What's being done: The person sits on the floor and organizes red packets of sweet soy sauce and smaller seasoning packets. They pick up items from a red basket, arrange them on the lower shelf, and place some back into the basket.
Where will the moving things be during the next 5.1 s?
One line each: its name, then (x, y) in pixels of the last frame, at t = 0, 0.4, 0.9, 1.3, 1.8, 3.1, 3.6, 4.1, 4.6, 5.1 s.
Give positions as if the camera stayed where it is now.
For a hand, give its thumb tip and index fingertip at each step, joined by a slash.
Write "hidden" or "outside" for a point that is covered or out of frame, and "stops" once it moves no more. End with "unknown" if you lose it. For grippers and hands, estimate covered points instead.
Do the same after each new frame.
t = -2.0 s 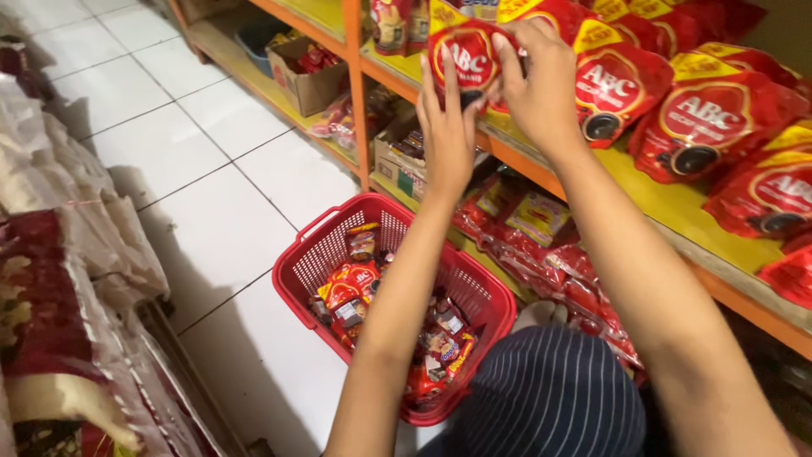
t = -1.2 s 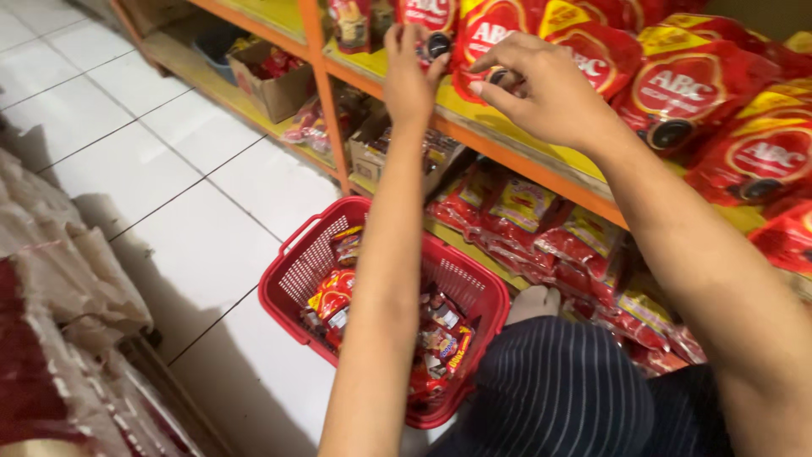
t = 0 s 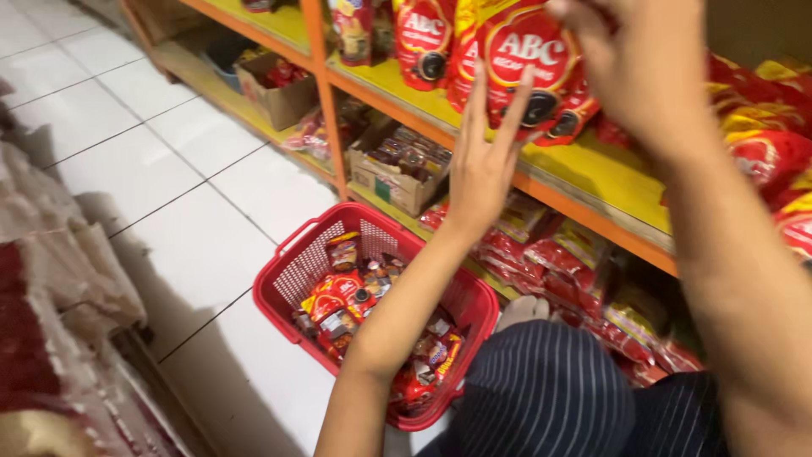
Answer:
large red ABC soy sauce pouch: (530, 66) (399, 58) (408, 31) (414, 33) (429, 18) stops
large red ABC soy sauce pouch: hidden (657, 83) (657, 83) (657, 83) (657, 83) (640, 87) (589, 85) (523, 82) (526, 82) (521, 63)
left hand: (529, 136)/(524, 84) (426, 94)/(384, 51) (408, 88)/(401, 31) (410, 82)/(388, 47) (424, 75)/(396, 54) (573, 126)/(557, 58) (566, 161)/(520, 99) (511, 123)/(459, 69) (515, 130)/(474, 83) (674, 165)/(668, 104)

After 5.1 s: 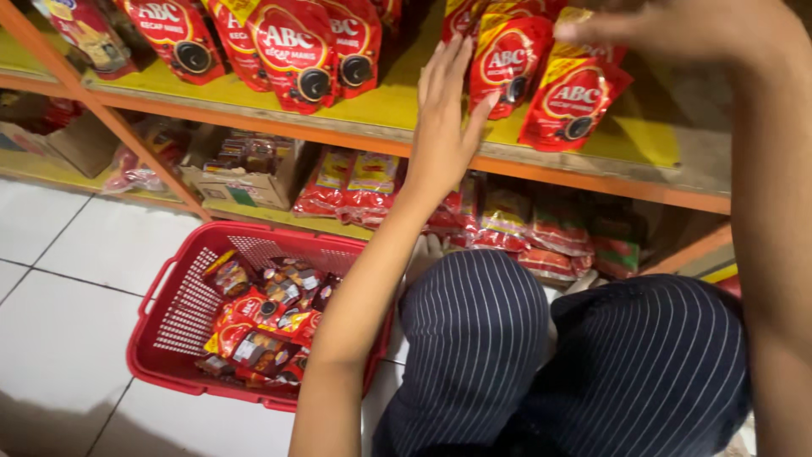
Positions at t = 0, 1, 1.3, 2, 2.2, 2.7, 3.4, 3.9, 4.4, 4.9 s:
small red ABC soy sauce pouch: (507, 66) (433, 75) (434, 74) (444, 27) stops
small red ABC soy sauce pouch: (571, 104) (573, 108) (544, 100) (416, 91) (412, 88) (422, 66) stops
small red ABC soy sauce pouch: (586, 41) (586, 41) (586, 41) (586, 41) (586, 41) (601, 57) (557, 44) (587, 44) (553, 67) (562, 66)
left hand: (494, 99)/(464, 45) (413, 59)/(398, 44) (409, 81)/(385, 49) (446, 116)/(364, 48) (436, 115)/(377, 44) (427, 124)/(386, 32) (474, 114)/(459, 46) (519, 80)/(532, 14) (507, 76)/(519, 16) (542, 99)/(520, 18)

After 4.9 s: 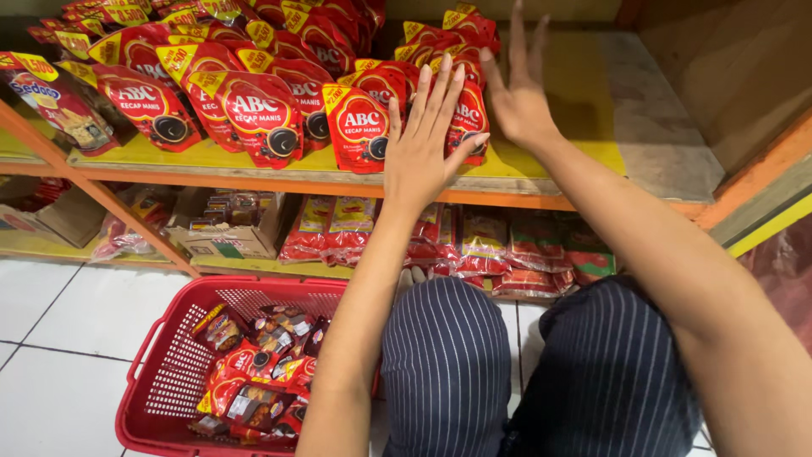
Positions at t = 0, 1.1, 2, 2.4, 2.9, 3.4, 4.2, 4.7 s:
small red ABC soy sauce pouch: (467, 121) (451, 121) (417, 144) (401, 147) (374, 168) (414, 158) (427, 127) (443, 140)
small red ABC soy sauce pouch: hidden (487, 51) (468, 54) (469, 37) (501, 72) (463, 96) (443, 85) (443, 85)
left hand: (486, 136)/(455, 71) (491, 150)/(455, 91) (429, 153)/(447, 142) (432, 154)/(446, 144) (374, 157)/(374, 148) (422, 140)/(429, 129) (448, 108)/(425, 75) (474, 129)/(460, 103)
right hand: (481, 56)/(518, 2) (412, 137)/(416, 67) (479, 63)/(479, 67) (489, 45)/(483, 46) (531, 71)/(527, 67) (492, 101)/(492, 86) (479, 97)/(484, 98) (462, 94)/(465, 80)

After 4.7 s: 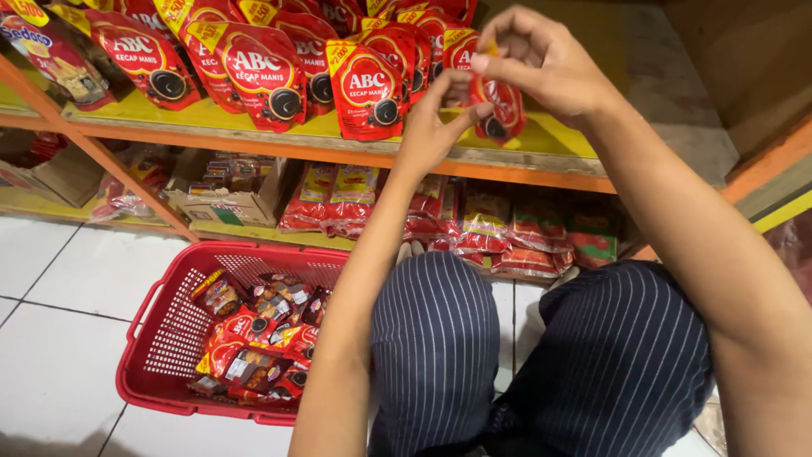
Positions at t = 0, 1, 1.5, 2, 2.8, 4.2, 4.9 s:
small red ABC soy sauce pouch: hidden hidden hidden hidden (268, 320) (264, 299) (327, 133)
left hand: (491, 105)/(477, 77) (388, 166)/(377, 129) (251, 274)/(231, 268) (267, 336)/(229, 324) (272, 318)/(224, 334) (259, 293)/(241, 293) (310, 132)/(271, 135)

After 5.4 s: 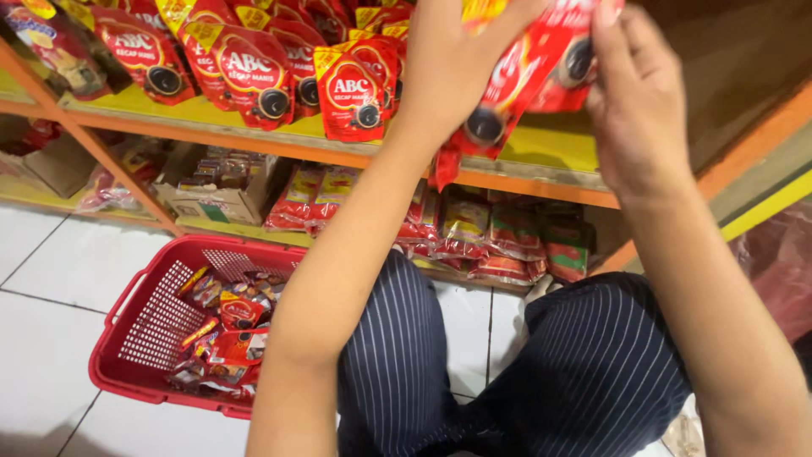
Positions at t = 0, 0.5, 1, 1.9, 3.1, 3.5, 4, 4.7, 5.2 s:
small red ABC soy sauce pouch: hidden hidden (539, 81) (512, 70) (466, 81) (463, 72) (463, 72) (463, 72) hidden
small red ABC soy sauce pouch: (565, 44) (540, 95) (476, 37) (460, 37) (412, 11) (417, 23) (492, 69) (454, 108) (456, 85)
small red ABC soy sauce pouch: (495, 91) (464, 122) (435, 92) (423, 102) (400, 87) (401, 96) (441, 119) (408, 102) (407, 104)
small red ABC soy sauce pouch: (447, 165) (422, 169) (423, 167) hidden (391, 160) (389, 167) stops
left hand: (530, 6)/outside (525, 66)/(506, 50) (446, 11)/(426, 20) (437, 16)/(416, 22) outside/(360, 11) (381, 5)/(367, 17) (469, 36)/(451, 40) (396, 13)/(399, 26) (397, 13)/(398, 23)
right hand: (609, 11)/(582, 17) (550, 75)/(533, 59) (545, 75)/(537, 76) (518, 84)/(507, 87) (455, 120)/(475, 105) (465, 122)/(498, 77) (511, 70)/(502, 78) (459, 111)/(465, 106) (440, 120)/(468, 95)

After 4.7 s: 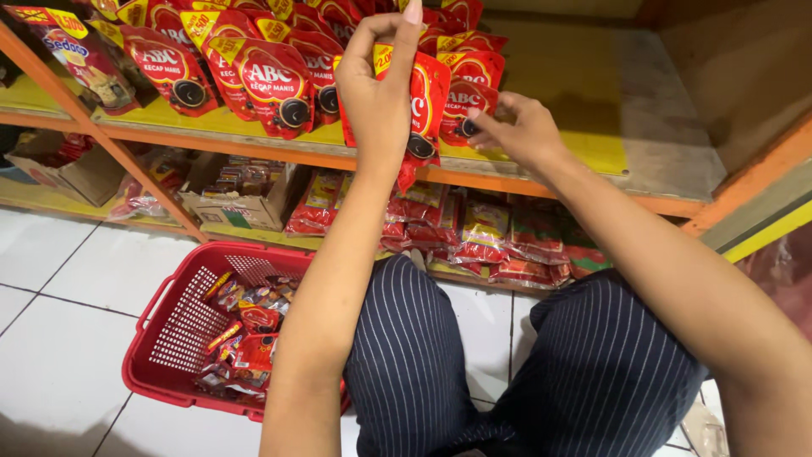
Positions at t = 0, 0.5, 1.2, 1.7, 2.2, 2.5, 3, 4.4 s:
small red ABC soy sauce pouch: (467, 112) (468, 88) (472, 87) hidden hidden hidden hidden hidden
small red ABC soy sauce pouch: (425, 108) (424, 110) (431, 112) (441, 118) (487, 78) (500, 73) (481, 83) (464, 96)
small red ABC soy sauce pouch: (407, 175) (407, 176) (409, 178) (413, 179) (416, 179) (418, 179) (406, 171) (408, 157)
left hand: (413, 21)/(416, 33) (414, 21)/(415, 31) (423, 23)/(425, 37) (441, 30)/(438, 41) (460, 36)/(456, 44) (466, 40)/(470, 55) (422, 26)/(437, 36) (398, 38)/(411, 46)
right hand: (473, 114)/(478, 109) (452, 123)/(480, 97) (451, 126)/(478, 93) (466, 105)/(457, 99) (521, 53)/(505, 56) (526, 50)/(509, 53) (502, 70)/(495, 82) (471, 111)/(513, 59)

